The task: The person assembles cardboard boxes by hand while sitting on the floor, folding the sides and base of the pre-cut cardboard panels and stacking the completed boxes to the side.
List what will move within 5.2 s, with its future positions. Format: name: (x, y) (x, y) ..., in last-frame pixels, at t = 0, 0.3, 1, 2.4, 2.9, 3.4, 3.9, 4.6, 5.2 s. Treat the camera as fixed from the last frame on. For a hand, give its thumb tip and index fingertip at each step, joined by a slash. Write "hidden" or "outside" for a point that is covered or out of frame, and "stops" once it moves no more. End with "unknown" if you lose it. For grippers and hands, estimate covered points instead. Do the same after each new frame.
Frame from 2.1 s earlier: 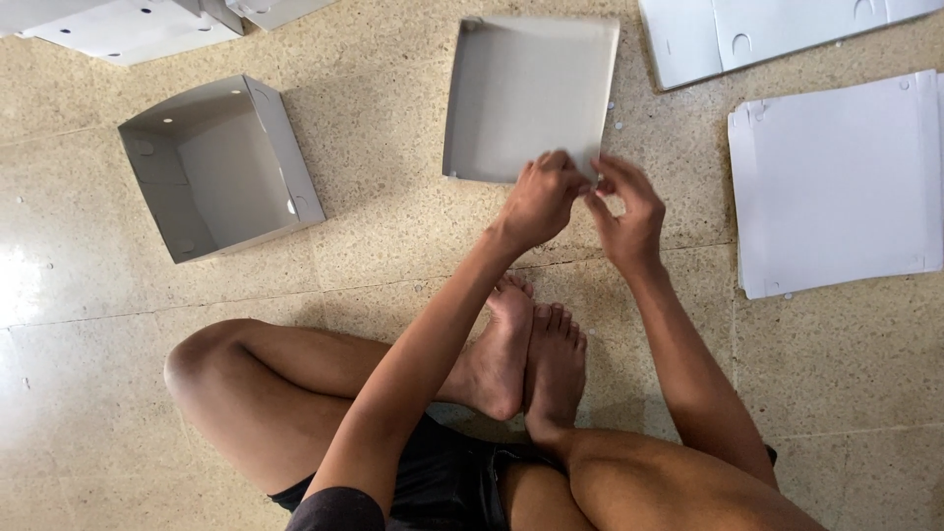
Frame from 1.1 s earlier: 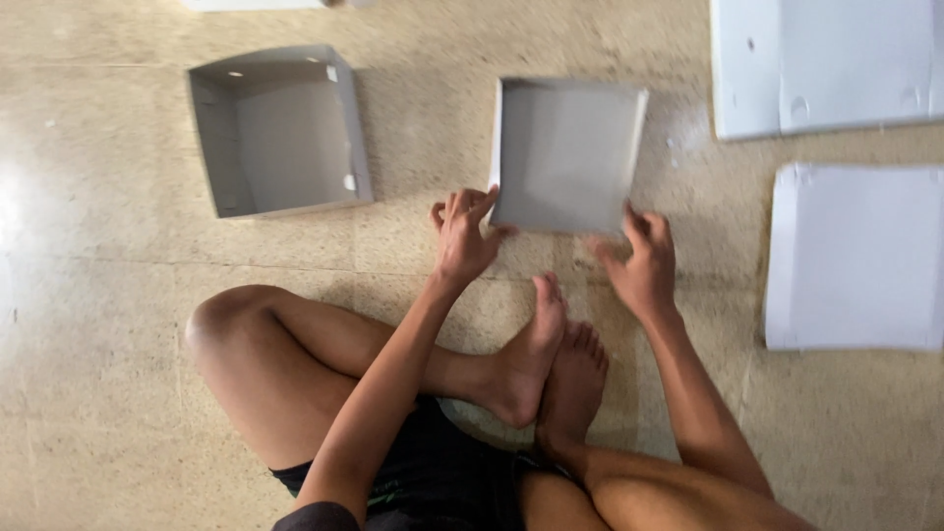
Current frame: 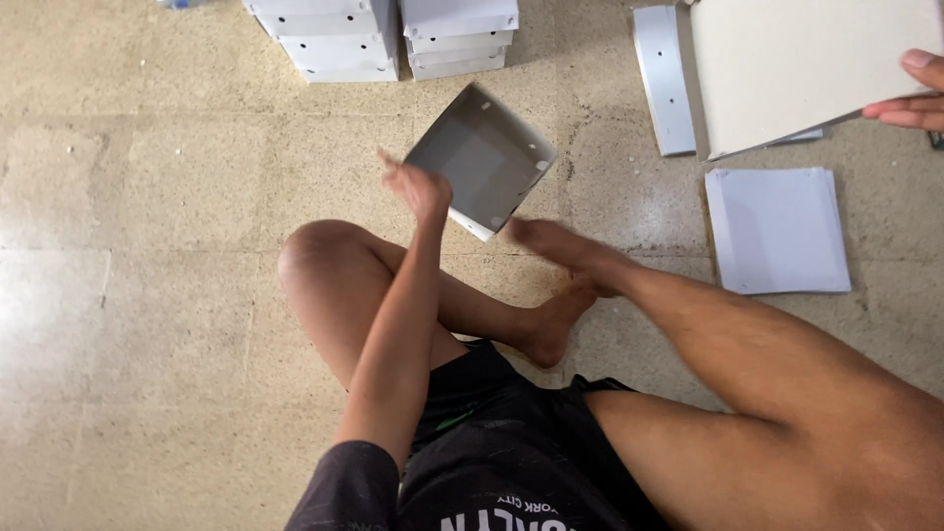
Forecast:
shallow white cardboard box lid: (811, 62) (746, 63) (645, 83) (541, 139) (516, 120) (492, 111) (503, 111) (519, 137) (490, 118)
deep white cardboard box base: (478, 161) (475, 172) (535, 158) (550, 203) (567, 131) (541, 118) (547, 130) (559, 141) (522, 128)
left hand: (427, 190)/(375, 155) (420, 127)/(400, 74) (477, 174)/(455, 176) (509, 213)/(495, 152) (524, 171)/(498, 152) (522, 178)/(526, 147) (524, 193)/(530, 161) (518, 172)/(490, 126) (490, 159)/(493, 132)
right hand: (507, 224)/(504, 222) (846, 80)/(837, 95) (676, 136)/(694, 111) (552, 194)/(608, 158) (544, 189)/(576, 136) (530, 178)/(540, 140) (569, 160)/(582, 132) (562, 146)/(582, 105) (531, 154)/(534, 135)

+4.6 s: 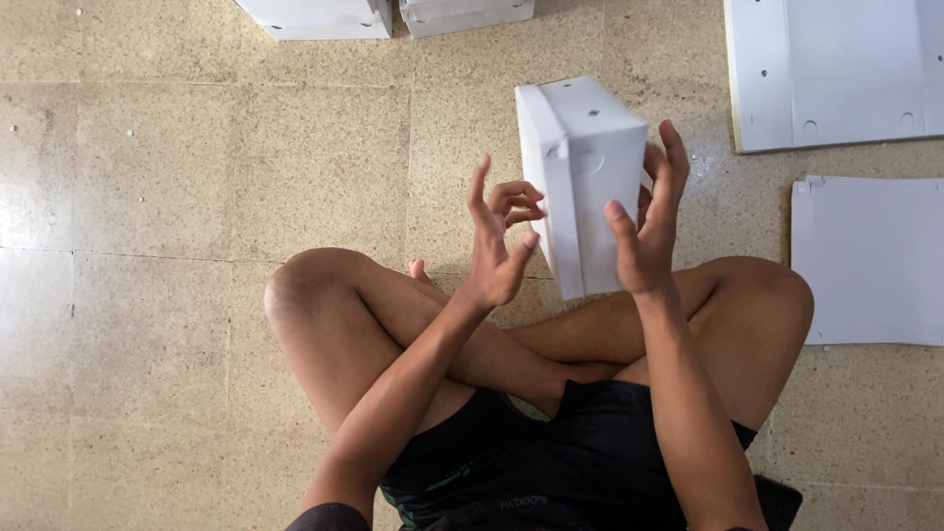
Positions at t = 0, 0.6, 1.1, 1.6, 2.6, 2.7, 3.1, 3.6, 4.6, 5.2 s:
shallow white cardboard box lid: (544, 184) (506, 163) (494, 142) (502, 186) (518, 206) (519, 208) (515, 177) (511, 243) (514, 185) (583, 94)
deep white cardboard box base: (602, 180) (550, 166) (538, 144) (560, 193) (555, 208) (556, 210) (562, 179) (557, 237) (588, 175) (527, 67)
left hand: (539, 238)/(504, 161) (499, 226)/(506, 182) (504, 225)/(512, 194) (507, 198)/(476, 147) (501, 216)/(522, 177) (506, 224)/(523, 183) (502, 209)/(482, 151) (505, 190)/(488, 146) (534, 236)/(534, 182) (464, 148)/(467, 138)
right hand: (605, 209)/(641, 138) (559, 223)/(565, 194) (544, 227)/(543, 202) (581, 210)/(594, 169) (562, 225)/(565, 192) (563, 231)/(563, 198) (559, 255)/(583, 214) (567, 217)/(602, 152) (552, 240)/(611, 169) (677, 160)/(669, 153)

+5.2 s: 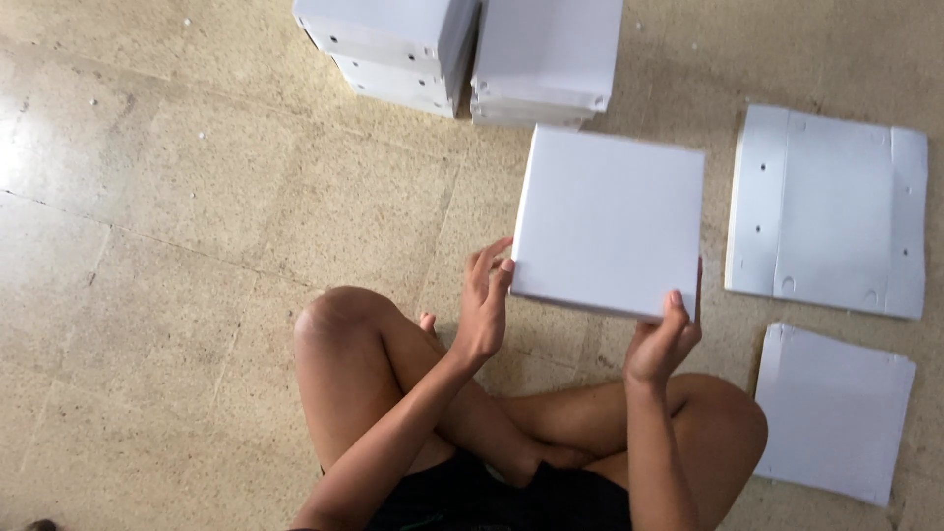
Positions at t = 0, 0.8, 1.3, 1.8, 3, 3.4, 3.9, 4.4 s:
shallow white cardboard box lid: (609, 221) (543, 15) stops
deep white cardboard box base: (569, 192) (534, 79) stops
pre-cut cardboard panel with holes: (829, 209) (829, 209) (829, 209) (795, 251) (786, 241) (824, 243) (802, 250) (877, 251)
left hand: (509, 254)/(508, 236) (533, 127)/(536, 69) (601, 325)/(621, 299) (616, 323)/(637, 299) stops
right hand: (674, 294)/(668, 283) (628, 65)/(657, 49) (694, 258)/(773, 256) (717, 251)/(776, 241) (768, 253)/(768, 252) (788, 238)/(794, 247) (842, 276)/(828, 265) outside/(936, 272)

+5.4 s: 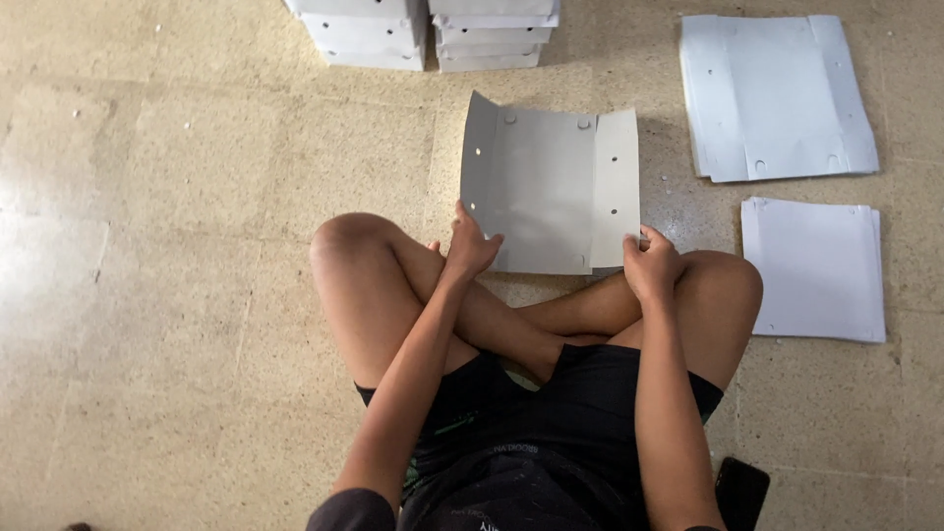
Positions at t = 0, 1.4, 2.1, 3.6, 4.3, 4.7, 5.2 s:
pre-cut cardboard panel with holes: (549, 189) (539, 178) (536, 180) (544, 179) (568, 161) (551, 170) (521, 186)
left hand: (500, 238)/(459, 201) (547, 266)/(544, 244) (549, 253)/(563, 240) (493, 219)/(467, 205) (499, 221)/(499, 218) (518, 224)/(513, 223) (519, 289)/(507, 254)
right hand: (631, 240)/(642, 231) (607, 253)/(597, 235) (590, 254)/(593, 257) (594, 241)/(601, 242) (611, 235)/(619, 236) (596, 244)/(596, 243) (602, 242)/(598, 240)

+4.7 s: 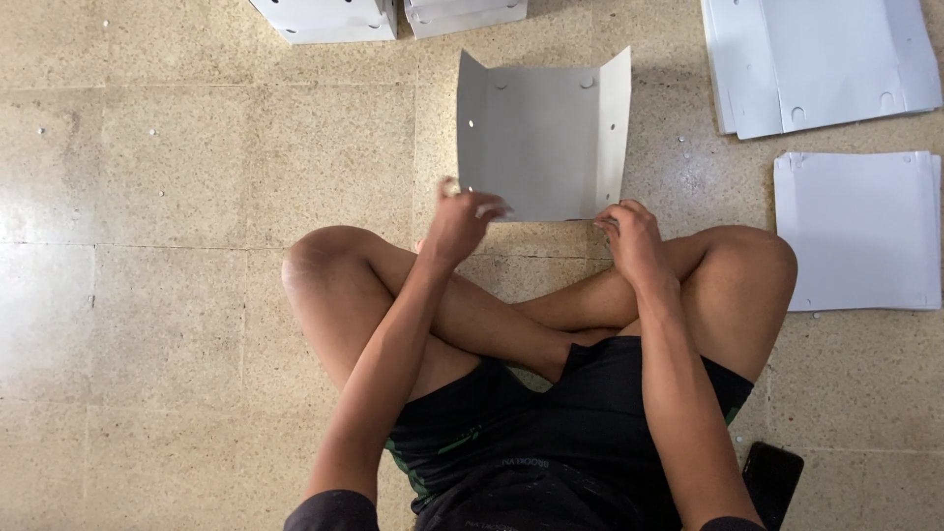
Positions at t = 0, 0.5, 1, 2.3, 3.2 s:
pre-cut cardboard panel with holes: (541, 143) (509, 164) (519, 159) (489, 160) (484, 161)
left hand: (507, 211)/(502, 210) (515, 281)/(500, 242) (486, 245)/(493, 225) (539, 226)/(543, 219) (531, 226)/(536, 226)
right hand: (599, 221)/(599, 220) (605, 220)/(600, 218) (602, 220)/(599, 219) (542, 227)/(542, 228) (551, 234)/(549, 221)

